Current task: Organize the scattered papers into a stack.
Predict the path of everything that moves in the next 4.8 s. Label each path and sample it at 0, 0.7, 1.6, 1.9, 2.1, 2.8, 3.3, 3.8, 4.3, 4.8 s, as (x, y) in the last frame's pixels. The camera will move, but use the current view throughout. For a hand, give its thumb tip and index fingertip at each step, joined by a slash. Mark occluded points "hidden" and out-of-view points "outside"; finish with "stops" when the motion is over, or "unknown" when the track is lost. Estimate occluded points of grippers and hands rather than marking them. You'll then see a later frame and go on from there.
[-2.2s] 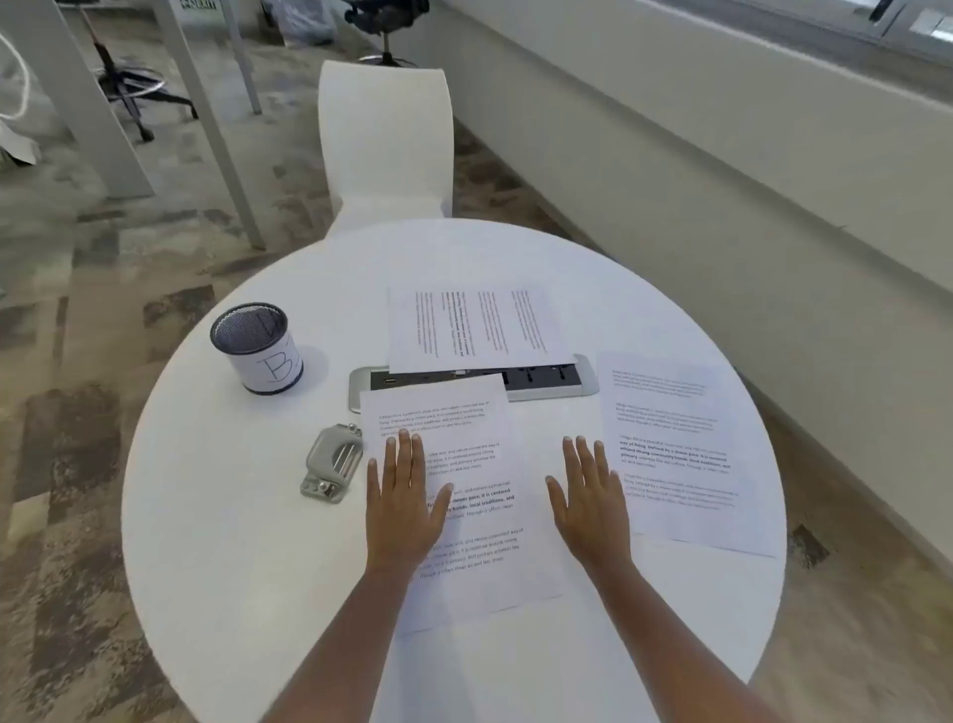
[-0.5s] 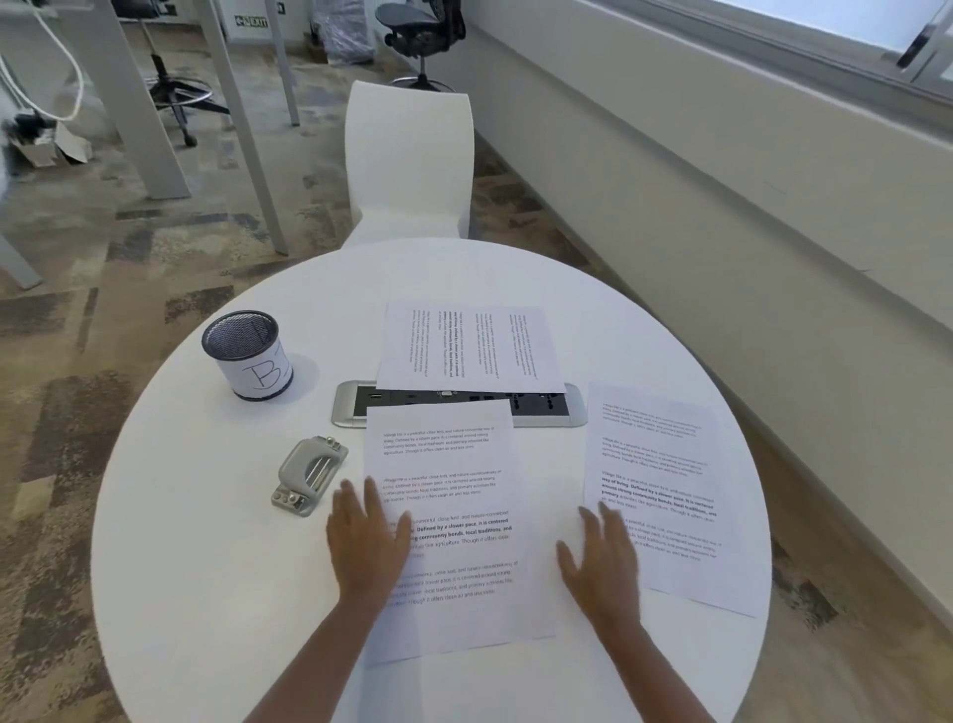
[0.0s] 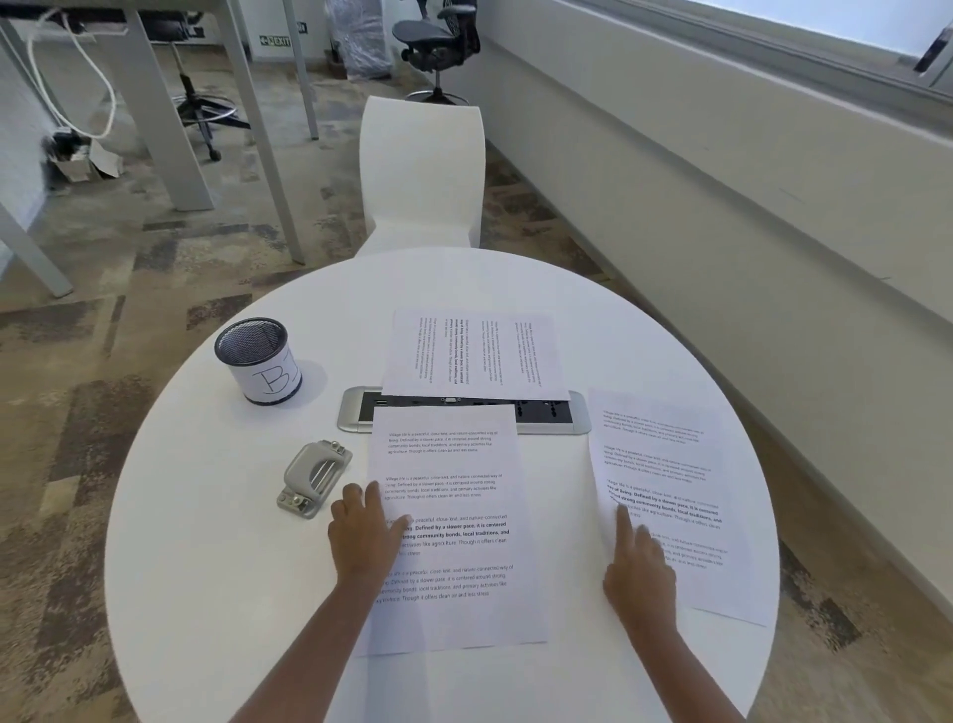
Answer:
printed paper sheet: (450, 522) (398, 432) stops
printed paper sheet: (673, 496) (530, 570) (481, 522) (480, 505) stops
printed paper sheet: (474, 353) (474, 353) (474, 353) (474, 353) (474, 348) (512, 363) (577, 346) (494, 468) (528, 485) (524, 510)
left hand: (407, 526)/(373, 498) (414, 489)/(397, 487) (419, 485)/(385, 476) (419, 472)/(388, 460) (417, 467)/(389, 454) (416, 466)/(390, 454) (416, 467)/(390, 462) (394, 450)/(392, 440) (417, 504)/(410, 463) (407, 504)/(390, 461)
right hand: (623, 599)/(622, 533) (446, 639)/(406, 605) (502, 473)/(498, 469) (550, 415)/(550, 390) (553, 409)/(553, 386) (596, 467)/(583, 440) (667, 417)/(660, 406) (617, 528)/(588, 503) (650, 523)/(676, 507) (597, 529)/(608, 515)

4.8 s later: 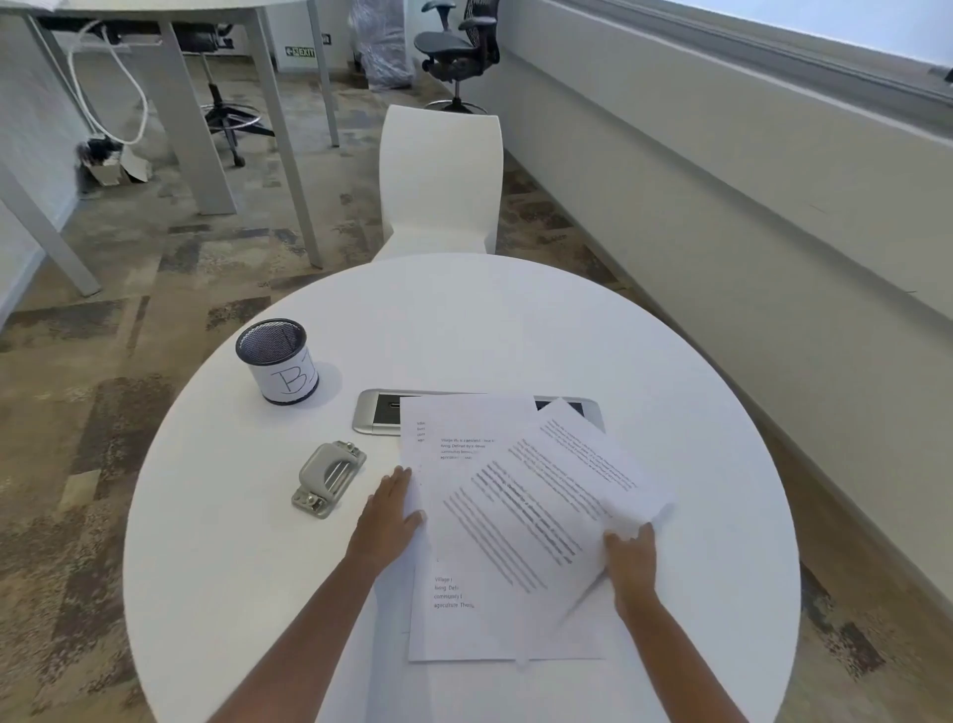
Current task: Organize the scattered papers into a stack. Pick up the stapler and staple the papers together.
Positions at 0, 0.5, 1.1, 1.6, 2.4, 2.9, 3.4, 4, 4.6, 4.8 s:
printed paper sheet: (412, 432) (412, 432) (415, 463) (422, 463) (494, 312) (496, 270) hidden hidden hidden hidden
printed paper sheet: (462, 604) (462, 604) (436, 488) (443, 491) (428, 402) (420, 410) hidden hidden hidden hidden
printed paper sheet: (536, 517) (525, 540) (517, 537) (515, 541) (525, 466) (534, 441) (544, 445) (494, 476) (518, 549) (524, 562)
left hand: (419, 507)/(404, 464) (417, 502)/(401, 498) (423, 511)/(403, 514) (448, 521)/(426, 499) (441, 462)/(437, 442) (450, 433)/(447, 420) (459, 441)/(458, 435) (430, 470)/(437, 454) (404, 536)/(408, 528) (396, 515)/(401, 523)
right hand: (610, 539)/(621, 525) (589, 503)/(607, 482) (559, 552)/(604, 523) (559, 551)/(605, 521) (574, 501)/(579, 491) (588, 469)/(596, 454) (582, 475)/(594, 454) (572, 551)/(569, 546) (564, 614)/(574, 599) (605, 625)/(601, 596)

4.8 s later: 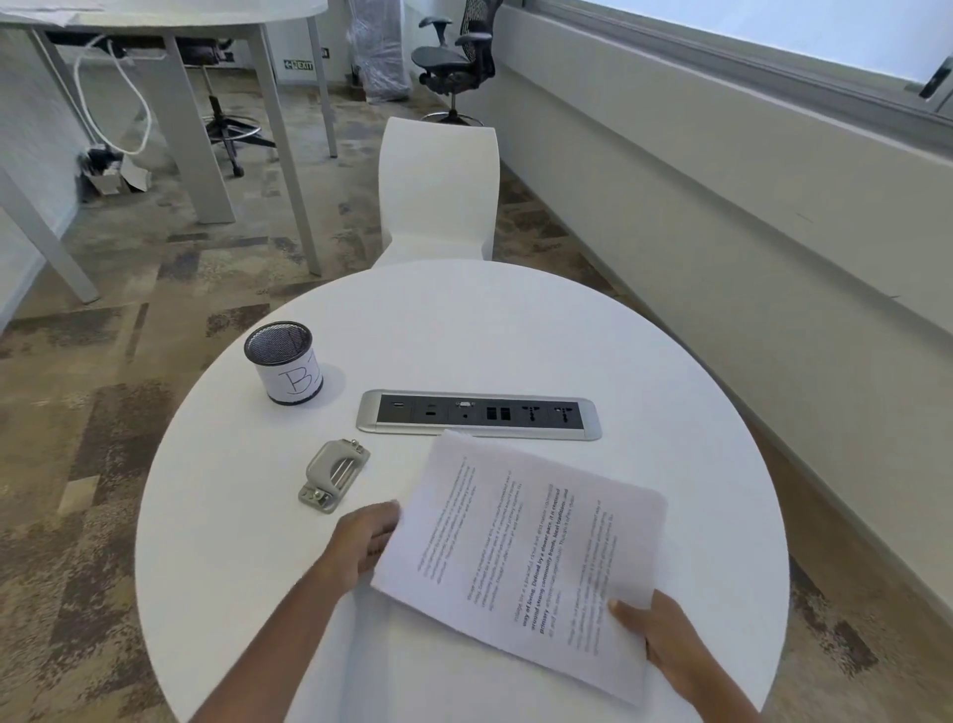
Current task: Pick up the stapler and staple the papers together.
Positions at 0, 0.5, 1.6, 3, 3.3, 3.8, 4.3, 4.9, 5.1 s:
printed paper sheet: (524, 552) (519, 449) (494, 434) (529, 421) (521, 426) (508, 434) (478, 465) (516, 537) (516, 491)
left hand: (401, 508)/(406, 516) (420, 448)/(426, 433) (412, 453)/(413, 441) (439, 424)/(449, 403) (434, 439)/(440, 411) (423, 430)/(430, 416) (420, 469)/(419, 466) (392, 511)/(393, 507) (394, 489)/(398, 480)
right hand: (602, 610)/(598, 585) (598, 504)/(599, 487) (595, 514)/(590, 527) (578, 485)/(570, 461) (575, 480)/(574, 453) (574, 497)/(575, 487) (550, 522)/(528, 528) (602, 579)/(596, 559) (609, 533)/(604, 516)

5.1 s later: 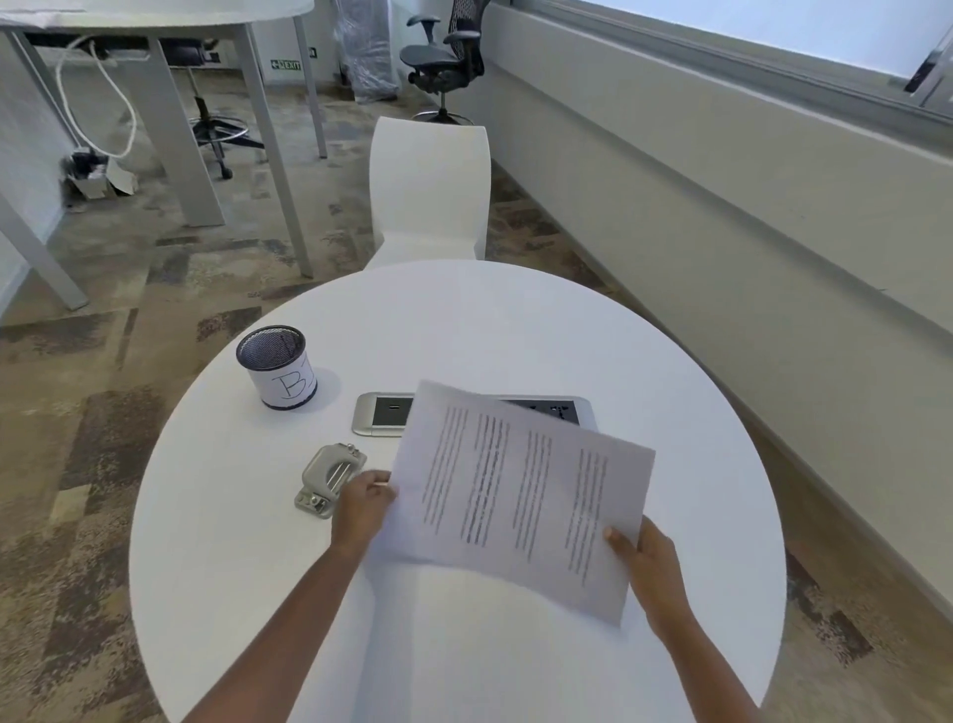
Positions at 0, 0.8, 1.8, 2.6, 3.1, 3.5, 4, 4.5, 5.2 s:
printed paper sheet: (514, 492) (514, 466) (518, 493) (533, 427) (515, 440) (508, 470) (483, 506) (475, 512) (473, 518)
grey metal hole punch: (328, 477) (328, 477) (328, 477) (328, 477) (328, 477) (337, 462) (328, 473) (365, 476) (376, 487)
left hand: (391, 493)/(396, 484) (399, 446)/(407, 435) (412, 508)/(421, 505) (433, 453)/(448, 441) (422, 466)/(439, 461) (345, 450)/(338, 442) (337, 469)/(320, 470) (376, 471)/(354, 473) (389, 477)/(391, 478)
right hand: (607, 532)/(602, 515) (630, 497)/(637, 478) (571, 554)/(566, 526) (576, 499)/(572, 473) (574, 504)/(561, 487) (568, 526)/(558, 504) (544, 551)/(535, 529) (537, 563)/(529, 540) (541, 570)/(531, 546)

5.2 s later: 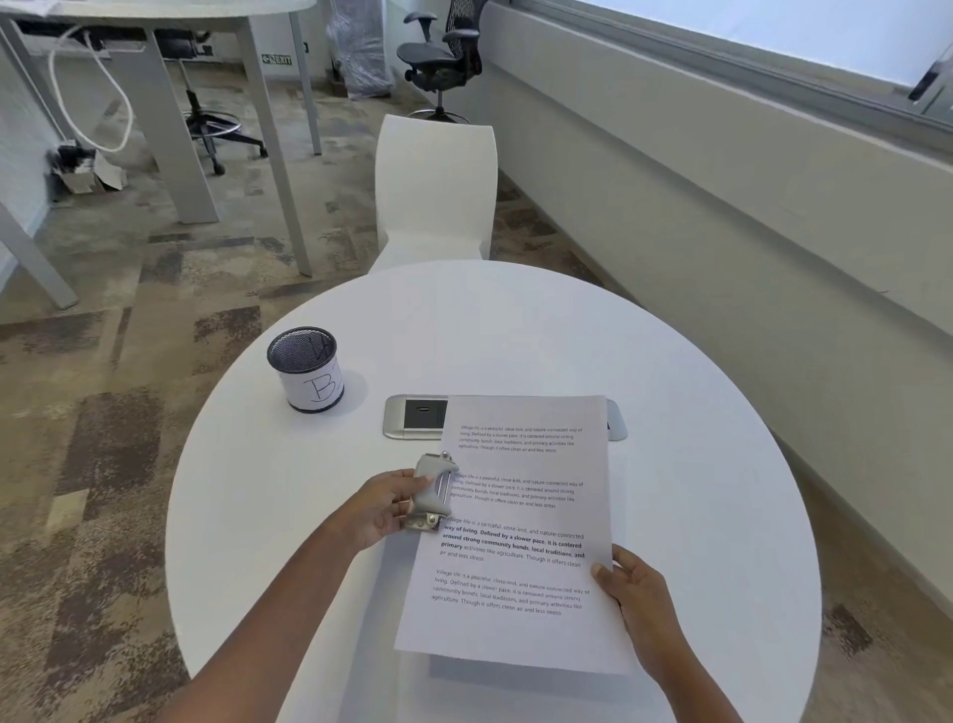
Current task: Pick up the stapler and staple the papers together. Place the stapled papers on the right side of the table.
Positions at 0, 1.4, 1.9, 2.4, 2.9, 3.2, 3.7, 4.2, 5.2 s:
printed paper sheet: (518, 522) (530, 524) (584, 521) (599, 533) (592, 534) (594, 538) (598, 540) (616, 525) (680, 498)
grey metal hole punch: (429, 492) (446, 489) (411, 480) (377, 487) (377, 484) (378, 482) (378, 484) (373, 490) (373, 490)
left hand: (431, 481)/(432, 482) (453, 491)/(457, 486) (409, 475)/(410, 472) (378, 483)/(378, 481) (378, 483)/(359, 486) (381, 479)/(355, 483) (377, 486)/(351, 482) (530, 510)/(536, 520) (596, 505)/(592, 524)
right hand: (590, 573)/(579, 549) (600, 574)/(591, 550) (651, 583)/(645, 559) (664, 599)/(657, 572) (658, 601)/(654, 577) (662, 605)/(661, 582) (669, 606)/(666, 581) (695, 580)/(686, 559) (763, 536)/(754, 524)

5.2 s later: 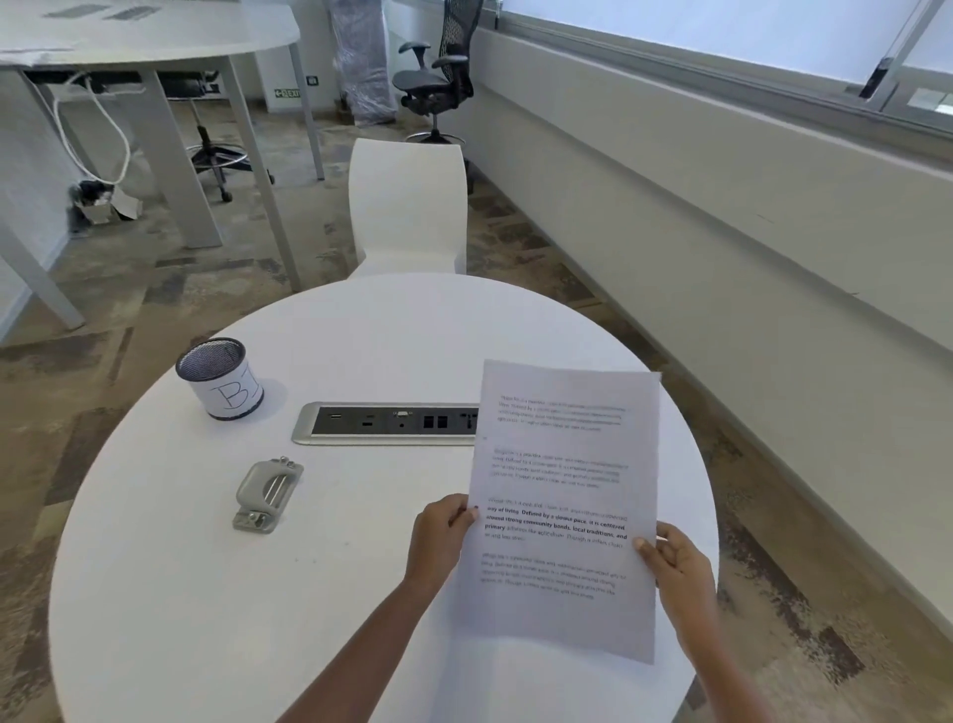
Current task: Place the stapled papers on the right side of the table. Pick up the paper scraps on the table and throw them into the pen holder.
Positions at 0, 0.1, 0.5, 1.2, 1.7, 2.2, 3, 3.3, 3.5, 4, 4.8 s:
printed paper sheet: (563, 502) (565, 520) (574, 550) (570, 543) stops
left hand: (474, 508)/(470, 528) (482, 524)/(479, 541) (495, 550)/(495, 557) (412, 553)/(412, 529) (248, 517)/(252, 500) (208, 516)/(209, 505) (213, 500)/(222, 480) stops
right hand: (638, 540)/(634, 529) (641, 549)/(638, 535) (649, 572)/(649, 560) (595, 546)/(586, 535) (437, 536)/(428, 530) (347, 489)/(346, 489) (341, 478)/(344, 486) (340, 481)/(343, 488) (343, 477)/(344, 488) (348, 476)/(350, 486) (309, 435)/(302, 438)

